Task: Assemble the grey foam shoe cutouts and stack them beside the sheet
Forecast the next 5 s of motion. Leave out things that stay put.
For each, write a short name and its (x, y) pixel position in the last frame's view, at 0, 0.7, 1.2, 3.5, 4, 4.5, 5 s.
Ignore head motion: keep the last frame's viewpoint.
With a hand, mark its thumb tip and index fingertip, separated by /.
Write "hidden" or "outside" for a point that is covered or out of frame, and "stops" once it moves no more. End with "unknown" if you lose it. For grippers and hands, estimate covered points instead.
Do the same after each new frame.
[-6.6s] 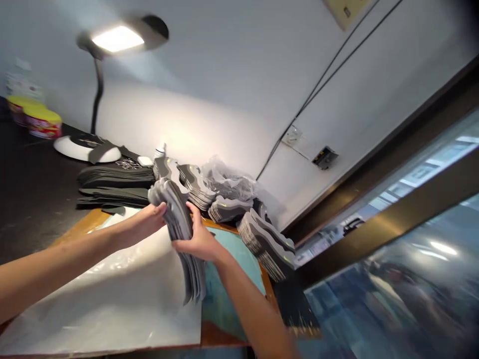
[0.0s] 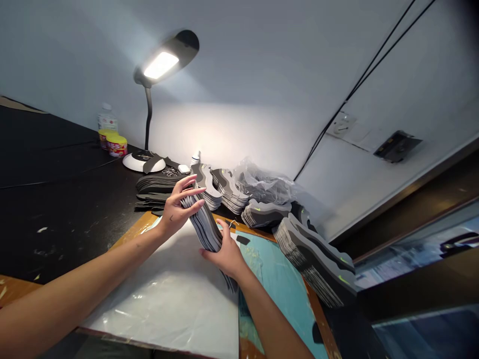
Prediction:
stack of grey shoe cutouts: (207, 229) (223, 221) (288, 270) (294, 290) stops
left hand: (204, 202)/(205, 192) (192, 194)/(203, 181) (196, 199)/(206, 202) unknown
right hand: (200, 253)/(216, 220) (230, 254)/(235, 213) (291, 292)/(298, 261) (280, 297)/(286, 269) (281, 290)/(287, 269) (235, 284)/(231, 263) (201, 287)/(200, 246)

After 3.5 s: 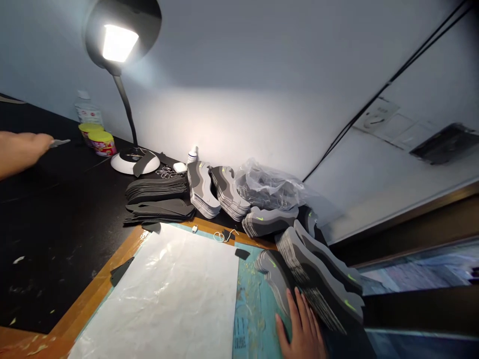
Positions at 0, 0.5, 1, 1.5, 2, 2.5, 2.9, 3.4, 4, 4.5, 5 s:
grey shoe cutout with green logo: hidden hidden hidden (167, 286) (169, 284) (182, 284) (172, 273) (170, 276) (171, 275) (175, 272) (174, 270)
black foam strip: (160, 207) (160, 207) (160, 207) (160, 207) (165, 205) (187, 267) (185, 285) (183, 290) (184, 288) stops
right hand: (278, 315)/(287, 287) (279, 313)/(287, 289) (229, 316)/(226, 291) (193, 320)/(193, 271) (194, 316)/(197, 265) (235, 258)/(228, 251) (231, 259)/(225, 257) (221, 277)/(219, 274) (222, 281)/(226, 281) stops

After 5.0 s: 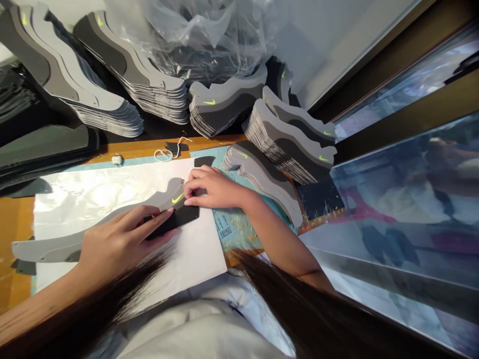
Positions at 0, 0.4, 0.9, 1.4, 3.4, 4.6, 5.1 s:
left hand: (171, 225)/(170, 209) (170, 226)/(169, 210) (166, 226)/(170, 210) (168, 226)/(169, 210) (168, 232)/(179, 214) (143, 233)/(182, 220) (166, 232)/(178, 215)
right hand: (185, 203)/(191, 202) (187, 190)/(194, 197) (187, 197)/(195, 197) (189, 188)/(187, 190) (193, 215)/(192, 206) (189, 220)/(187, 206) (193, 221)/(186, 208)

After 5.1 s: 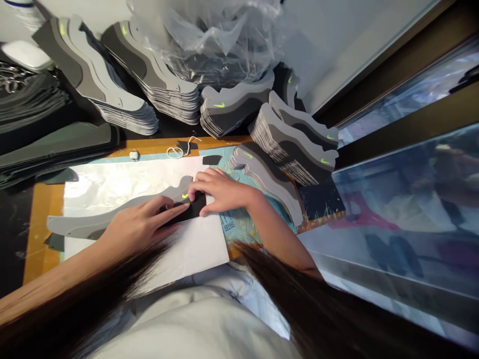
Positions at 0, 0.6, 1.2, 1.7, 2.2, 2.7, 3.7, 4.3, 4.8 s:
grey shoe cutout with green logo: (126, 210) (119, 221) (124, 216) (131, 212) (124, 211) (125, 210) (120, 210) (122, 210) (113, 216)
black foam strip: (150, 218) (137, 233) (141, 227) (144, 226) (134, 229) (133, 228) (133, 224) (150, 223) (141, 220)
left hand: (176, 222)/(187, 207) (159, 216)/(166, 197) (147, 230)/(155, 211) (136, 223)/(142, 218) (133, 221)/(142, 215) (124, 225)/(135, 212) (162, 285)/(134, 225) (167, 218)/(181, 192) (171, 211)/(176, 185)
right hand: (199, 214)/(194, 201) (184, 219)/(188, 217) (170, 228)/(190, 217) (171, 220)/(194, 219) (164, 259)/(139, 223) (166, 267)/(140, 223) (161, 254)/(132, 211) (191, 183)/(164, 172) (191, 198)/(179, 186)

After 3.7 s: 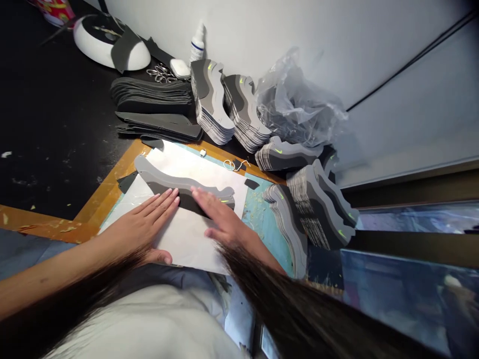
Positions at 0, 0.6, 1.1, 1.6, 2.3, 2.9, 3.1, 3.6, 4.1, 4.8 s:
grey shoe cutout with green logo: (183, 185) (186, 187) (176, 187) stops
black foam strip: (185, 200) (195, 206) (188, 201) stops
left hand: (173, 262)/(180, 201) (206, 210)/(225, 196) (210, 206)/(221, 188) (208, 204)/(225, 191) (208, 208)/(226, 197) stops
right hand: (197, 235)/(195, 191) (237, 194)/(224, 176) (226, 204)/(224, 190) (227, 203)/(225, 194) (228, 199)/(228, 196) (231, 199)/(232, 200) (230, 199)/(229, 200) (229, 198)/(229, 200) (228, 197)/(226, 199) (232, 192)/(239, 189)

